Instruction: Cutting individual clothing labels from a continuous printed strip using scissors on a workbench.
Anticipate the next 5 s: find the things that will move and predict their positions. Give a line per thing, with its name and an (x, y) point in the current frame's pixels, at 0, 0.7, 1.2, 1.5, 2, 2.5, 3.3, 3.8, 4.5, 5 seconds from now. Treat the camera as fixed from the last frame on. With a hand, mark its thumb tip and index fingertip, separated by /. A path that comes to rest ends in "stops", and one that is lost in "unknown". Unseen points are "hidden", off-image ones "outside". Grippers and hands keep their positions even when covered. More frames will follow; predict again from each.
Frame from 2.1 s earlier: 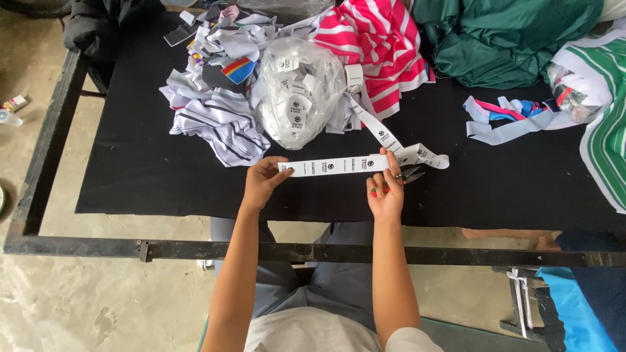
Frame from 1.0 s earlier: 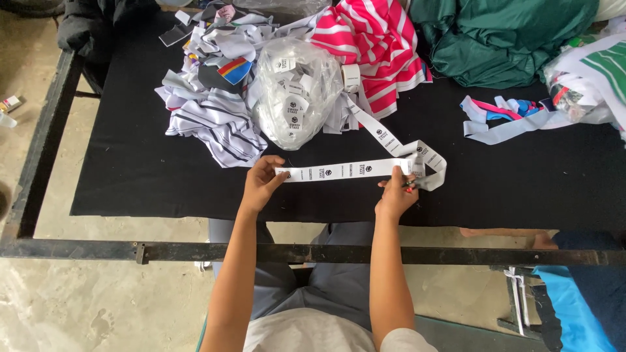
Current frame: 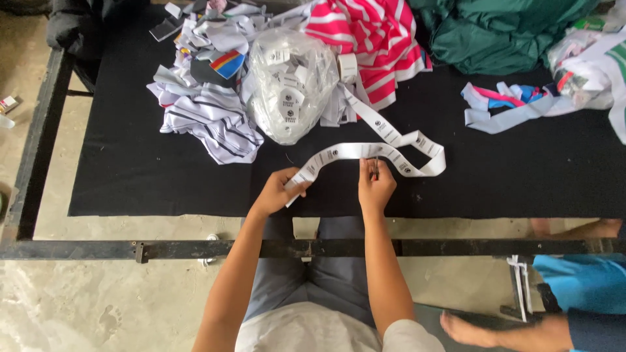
small thread snips: (375, 170) (336, 183) (340, 182) (344, 178) (344, 179) (346, 177) (375, 170) (355, 168) (327, 186) (323, 189)
left hand: (308, 187)/(310, 184) (310, 183)/(308, 167) (312, 184)/(310, 172) (312, 189)/(310, 171) (311, 186)/(312, 177) (313, 186)/(313, 185) (312, 193)/(315, 179) (296, 170)/(295, 156) (308, 182)/(306, 160) (304, 179)/(303, 163)
right hand: (364, 161)/(367, 168) (320, 189)/(314, 170) (320, 185)/(313, 172) (325, 184)/(318, 167) (328, 186)/(318, 170) (328, 182)/(319, 166) (360, 167)/(358, 148) (339, 175)/(346, 166) (315, 191)/(319, 188) (311, 193)/(313, 191)

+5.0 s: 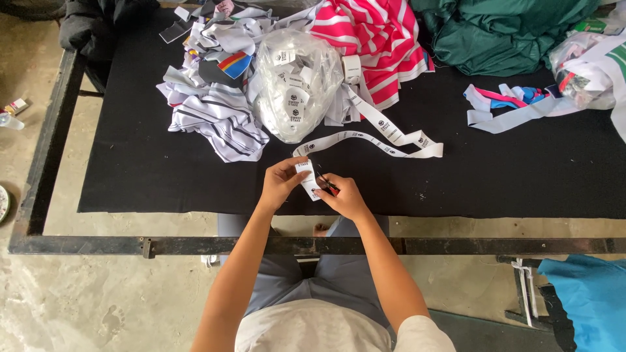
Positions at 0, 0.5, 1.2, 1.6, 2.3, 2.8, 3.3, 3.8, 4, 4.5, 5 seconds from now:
small thread snips: (328, 185) (326, 173) (342, 169) (340, 168) (331, 172) (332, 173) (332, 172) (329, 172) stops
left hand: (309, 175)/(308, 159) (307, 175)/(307, 162) (309, 175)/(306, 157) (308, 176)/(306, 157) (311, 177)/(310, 158) (310, 178)/(309, 158) (314, 181)/(313, 160) (316, 185)/(317, 164) stops
right hand: (316, 189)/(318, 187) (324, 186)/(325, 173) (338, 167)/(335, 163) (335, 168)/(332, 165) (330, 174)/(335, 175) (329, 176)/(336, 178) (333, 172)/(343, 178) (333, 171)/(342, 178) stops

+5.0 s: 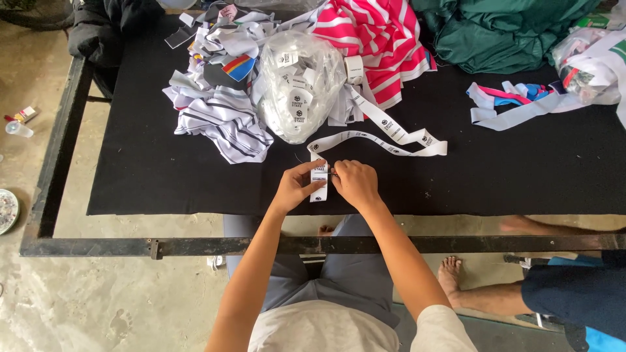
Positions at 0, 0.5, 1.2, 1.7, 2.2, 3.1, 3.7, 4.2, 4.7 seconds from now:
small thread snips: (330, 171) (330, 171) (331, 171) (331, 171) (331, 171) (344, 172) (306, 63) (288, 71) (354, 115)
single white clothing label: hidden hidden hidden hidden hidden (323, 185) (302, 83) (298, 103) hidden
right hand: (335, 175)/(341, 176) (335, 176)/(341, 176) (336, 176)/(340, 176) (334, 177)/(337, 176) (334, 177)/(337, 175) (330, 177)/(332, 176) (308, 73)/(311, 75) (296, 90)/(301, 96) (338, 109)/(341, 119)

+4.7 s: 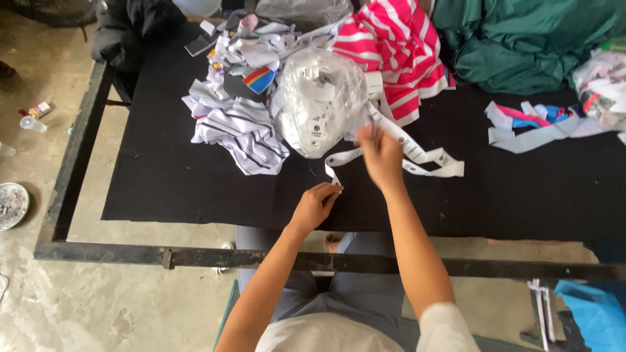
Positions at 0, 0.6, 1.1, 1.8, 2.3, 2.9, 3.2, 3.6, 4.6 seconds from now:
white printed label strip: (411, 167) (377, 151) (364, 173) (342, 192) (343, 199) (346, 201) (336, 181) (339, 191) (340, 208)
small thread snips: (376, 135) (385, 178) (418, 179) (352, 212) (371, 184) (363, 190) (336, 213) (354, 205) (370, 183)
left hand: (338, 192)/(344, 187) (331, 195)/(332, 178) (259, 179)/(240, 176) (335, 192)/(331, 184) (325, 186)/(324, 182) (344, 171)/(345, 170) (339, 176)/(338, 167) (334, 170)/(328, 155) (349, 151)/(368, 135)
right hand: (359, 128)/(361, 137) (374, 175)/(365, 163) (400, 172)/(397, 163) (342, 200)/(349, 197) (372, 186)/(377, 186) (360, 190)/(361, 187) (339, 210)/(332, 199) (344, 193)/(346, 182) (365, 181)/(367, 172)

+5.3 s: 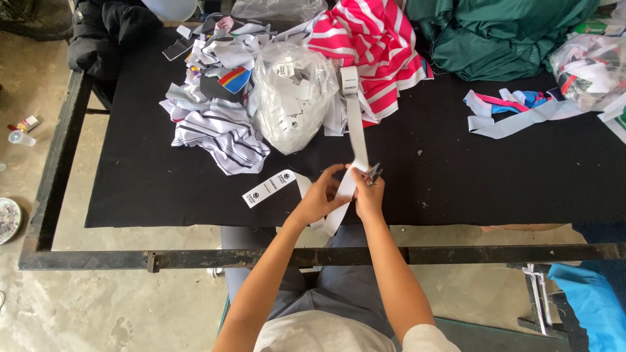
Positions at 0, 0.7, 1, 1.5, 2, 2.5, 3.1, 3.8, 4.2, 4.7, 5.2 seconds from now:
white printed label strip: (342, 196) (324, 190) (334, 191) (350, 175) (352, 176) (353, 186) (318, 191) (336, 166) (345, 160) (342, 157) (359, 155)
small thread snips: (373, 175) (340, 194) (374, 180) (404, 179) (422, 184) (429, 183) (330, 200) (350, 189) (384, 184) (369, 178) (432, 147)
left hand: (348, 200)/(341, 165) (325, 181)/(311, 151) (337, 200)/(329, 163) (278, 170)/(279, 160) (263, 172)/(262, 159) (253, 164)/(252, 153) (308, 169)/(304, 154) (341, 195)/(331, 172) (314, 176)/(314, 185) (317, 177)/(312, 195) (311, 173)/(309, 185)
right hand: (351, 169)/(352, 168) (324, 194)/(332, 199) (350, 176)/(354, 177) (400, 168)/(394, 165) (419, 172)/(419, 173) (424, 168)/(414, 174) (326, 191)/(321, 176) (336, 186)/(337, 178) (363, 168)/(366, 166) (344, 171)/(353, 162) (408, 130)/(408, 121)

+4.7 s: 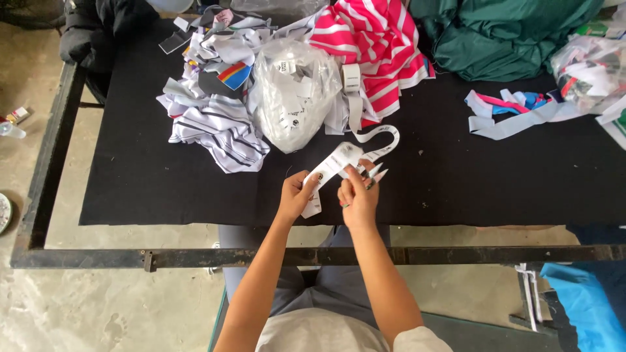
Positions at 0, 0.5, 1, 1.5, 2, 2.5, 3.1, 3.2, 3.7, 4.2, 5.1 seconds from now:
white printed label strip: (344, 156) (362, 155) (344, 172) (342, 173) (371, 153) (378, 152) (381, 156) (380, 157) (405, 152) (410, 153) (414, 171)
small thread snips: (372, 178) (437, 149) (378, 170) (336, 192) (422, 154) (444, 157) (470, 161) (475, 163) (363, 168) (356, 177) (344, 185)
left hand: (319, 176)/(313, 194) (312, 172)/(310, 184) (302, 166)/(306, 177) (317, 179)/(324, 174) (315, 178)/(312, 182) (308, 173)/(306, 178) (267, 168)/(266, 174) (258, 168)/(258, 172) (317, 176)/(314, 176) (336, 192)/(331, 185) (311, 172)/(308, 172)
right hand: (346, 171)/(355, 162) (414, 131)/(414, 121) (365, 167)/(379, 150) (312, 189)/(326, 200) (402, 135)/(407, 152) (428, 136)/(425, 136) (452, 140)/(468, 147) (455, 143)/(469, 148) (353, 167)/(360, 154) (327, 173)/(337, 180) (321, 191)/(325, 166)

